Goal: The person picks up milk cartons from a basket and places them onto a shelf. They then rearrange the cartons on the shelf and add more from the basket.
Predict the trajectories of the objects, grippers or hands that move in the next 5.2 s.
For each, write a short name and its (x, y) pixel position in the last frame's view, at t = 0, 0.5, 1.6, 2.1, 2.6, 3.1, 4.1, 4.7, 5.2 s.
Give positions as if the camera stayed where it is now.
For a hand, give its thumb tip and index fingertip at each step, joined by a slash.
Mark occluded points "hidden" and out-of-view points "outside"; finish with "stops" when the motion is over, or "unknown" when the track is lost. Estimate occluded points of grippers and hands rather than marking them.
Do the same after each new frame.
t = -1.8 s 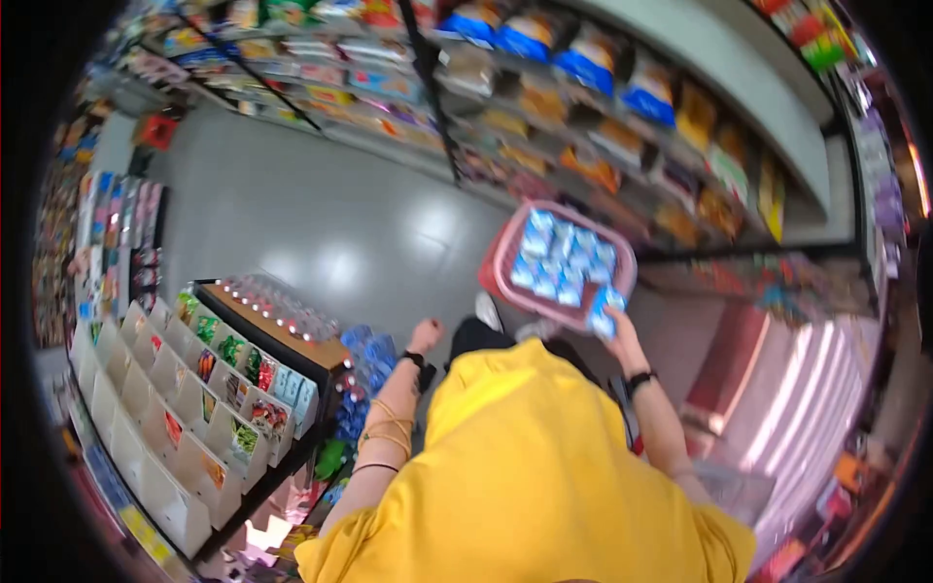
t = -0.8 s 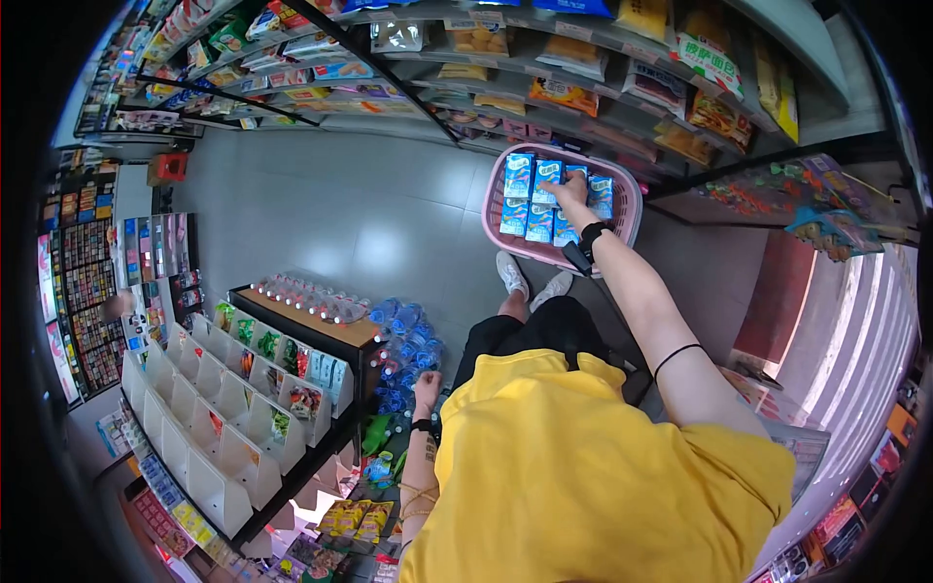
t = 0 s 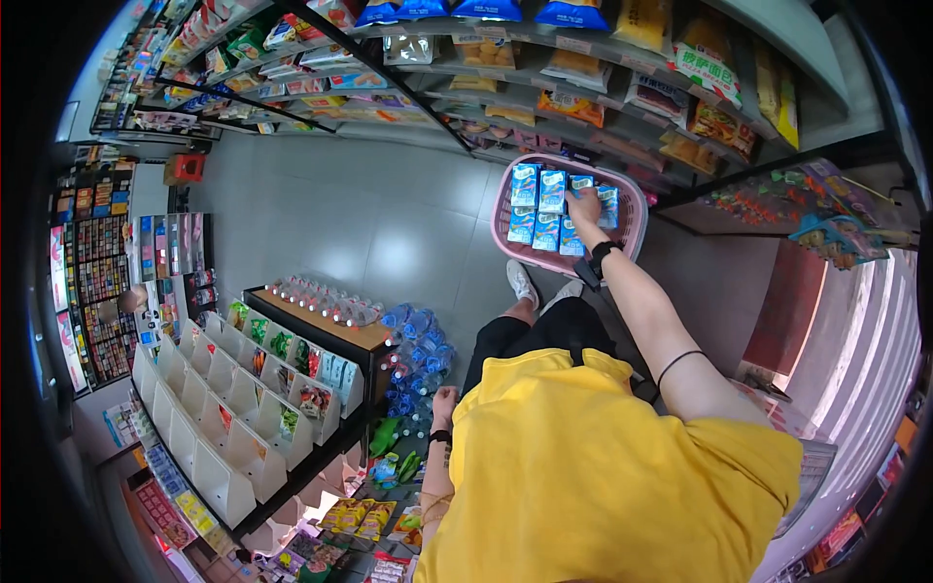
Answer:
left hand: (455, 389)/(456, 390) (435, 337)/(430, 353) (409, 323)/(406, 321) (406, 332)/(405, 333) (411, 316)/(409, 322) (415, 318)/(413, 320) (420, 324)/(415, 324) (410, 334)/(405, 331) (413, 329)/(410, 329)
right hand: (563, 191)/(580, 189) (625, 289)/(628, 304) (585, 380)/(582, 385) (583, 364)/(582, 365) (591, 340)/(592, 338) (595, 359)/(595, 357) (559, 408)/(559, 408) (564, 397)/(564, 397) (562, 396)/(562, 397)

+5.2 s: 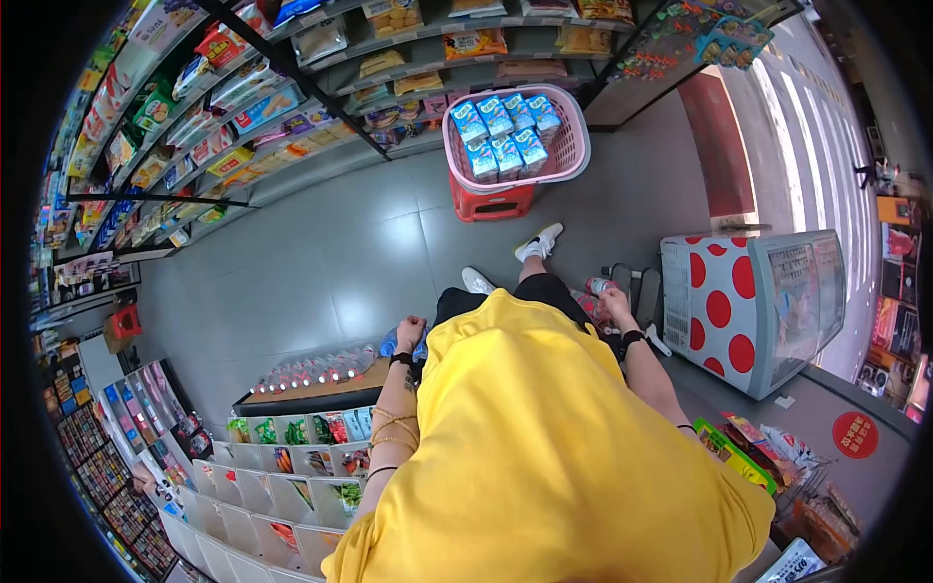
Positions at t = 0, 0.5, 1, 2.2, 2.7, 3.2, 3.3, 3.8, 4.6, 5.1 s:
left hand: (425, 319)/(421, 323) (426, 313)/(424, 317) (431, 309)/(426, 313) (430, 330)/(426, 335) (445, 352)/(444, 357) (440, 343)/(440, 349) (438, 341)/(438, 347) (429, 365)/(434, 370) (453, 381)/(455, 384) (452, 378)/(454, 381)
right hand: (600, 292)/(599, 293) (606, 303)/(605, 304) (610, 304)/(606, 306) (605, 308)/(603, 309) (619, 323)/(619, 325) (625, 316)/(625, 319) (620, 300)/(621, 305) (599, 251)/(597, 252) (605, 282)/(602, 284) (605, 276)/(603, 278)

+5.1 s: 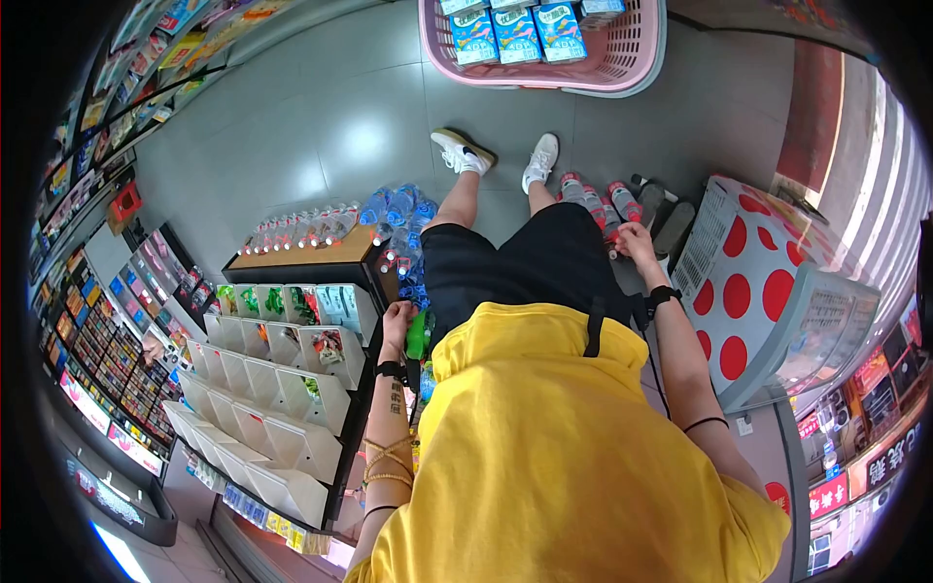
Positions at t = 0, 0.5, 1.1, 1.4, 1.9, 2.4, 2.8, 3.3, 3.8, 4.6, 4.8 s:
blue milk carton: (516, 36) (516, 36) (516, 36) (505, 28) (491, 26) (438, 61) (381, 44) (173, 11) hidden hidden hidden
left hand: (408, 301)/(411, 303) (402, 270)/(406, 273) (416, 275)/(422, 273) (364, 258)/(370, 264) (322, 225)/(327, 227) (249, 113)/(262, 104) (308, 59)/(302, 23) unknown
right hand: (622, 229)/(618, 228) (622, 184)/(619, 184) (442, 9)/outside (431, 8)/outside (417, 1)/outside (385, 77)/(421, 43) (326, 81)/(342, 7) outside outside (449, 47)/(463, 43) (458, 52)/(467, 50)

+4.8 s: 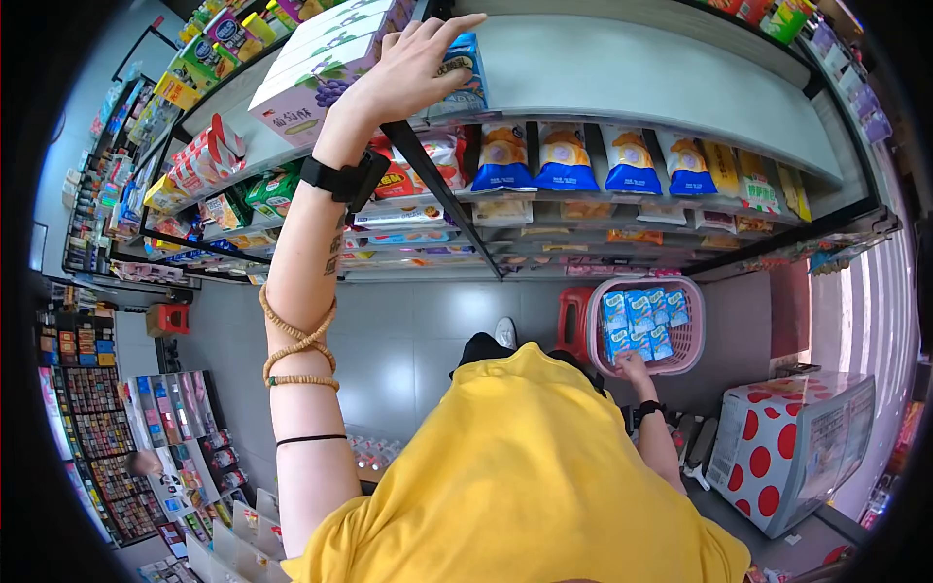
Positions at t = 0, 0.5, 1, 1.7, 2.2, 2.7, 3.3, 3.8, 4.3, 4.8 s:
blue milk carton: (640, 345) (640, 345) (640, 345) (640, 345) (643, 342) (642, 337) (573, 43) (485, 33) (455, 33) (447, 34)
left hand: (463, 67)/(476, 32) (454, 69)/(481, 49) (474, 66)/(473, 51) (471, 65)/(471, 53) (470, 64)/(469, 50) (449, 48)/(455, 24) (446, 79)/(426, 58) (433, 67)/(420, 51) (383, 75)/(393, 52) (386, 86)/(404, 60)
right hand: (615, 357)/(616, 355) (613, 354)/(615, 349) (614, 359)/(612, 359) (616, 336)/(627, 328) (630, 328)/(658, 312) (638, 311)/(646, 307) (571, 57)/(561, 27) (477, 34)/(484, 23) (473, 17)/(457, 28) (464, 22)/(452, 34)

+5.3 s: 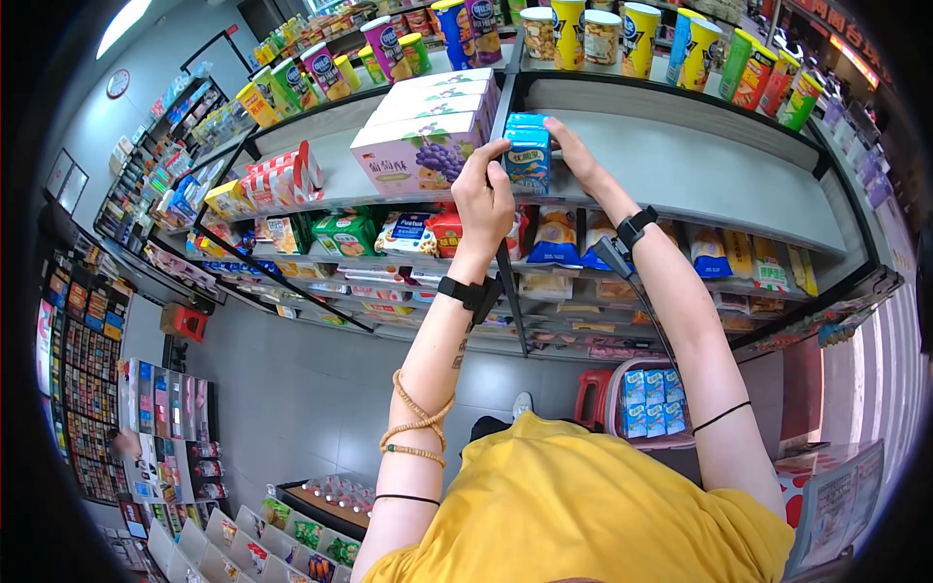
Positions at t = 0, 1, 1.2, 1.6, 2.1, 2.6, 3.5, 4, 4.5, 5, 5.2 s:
blue milk carton: (674, 418) (674, 418) (674, 418) (675, 414) (671, 417) (671, 418) (680, 419) (663, 295) (588, 130) (551, 113) (541, 113)
left hand: (491, 161)/(505, 143) (493, 160)/(509, 144) (492, 161)/(509, 143) (504, 162)/(515, 147) (513, 166)/(522, 151) (507, 164)/(518, 149) (487, 161)/(497, 147) stops
right hand: (548, 120)/(530, 123) (645, 318)/(645, 318) (646, 425)/(649, 420) (675, 409)/(686, 403) (663, 416)/(676, 418) (666, 419)/(676, 416) (678, 429)/(692, 418) (656, 323)/(672, 268) (584, 138)/(597, 113) (558, 92)/(558, 102) (549, 95)/(548, 104)

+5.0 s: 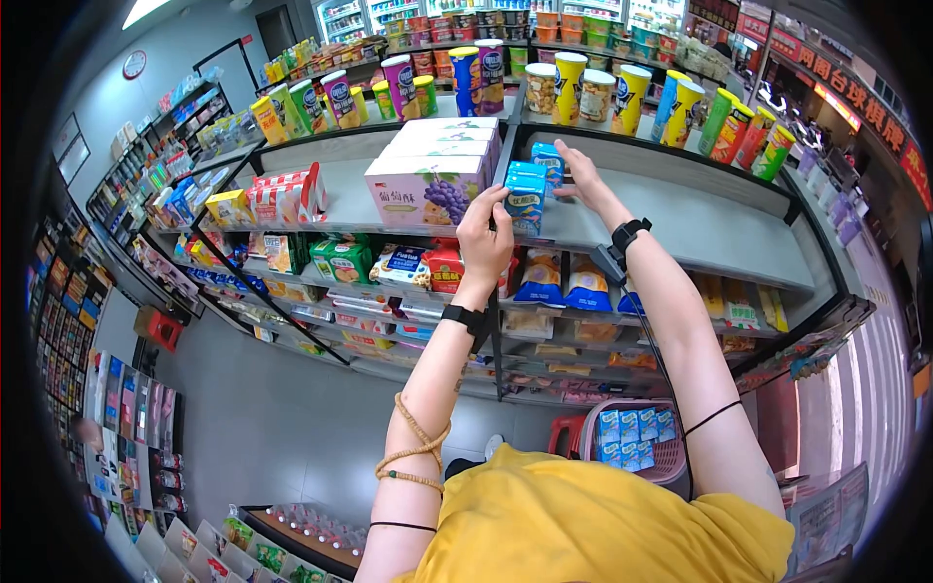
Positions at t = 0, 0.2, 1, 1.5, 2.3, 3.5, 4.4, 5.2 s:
blue milk carton: (547, 163) (538, 163) (529, 165) (528, 165) (532, 161) hidden hidden hidden
right hand: (556, 145)/(554, 154) (547, 147)/(545, 155) (538, 153)/(523, 159) (544, 152)/(522, 164) (573, 358)/(576, 332) (609, 458)/(610, 459) (659, 430)/(674, 421) (667, 433)/(673, 426)

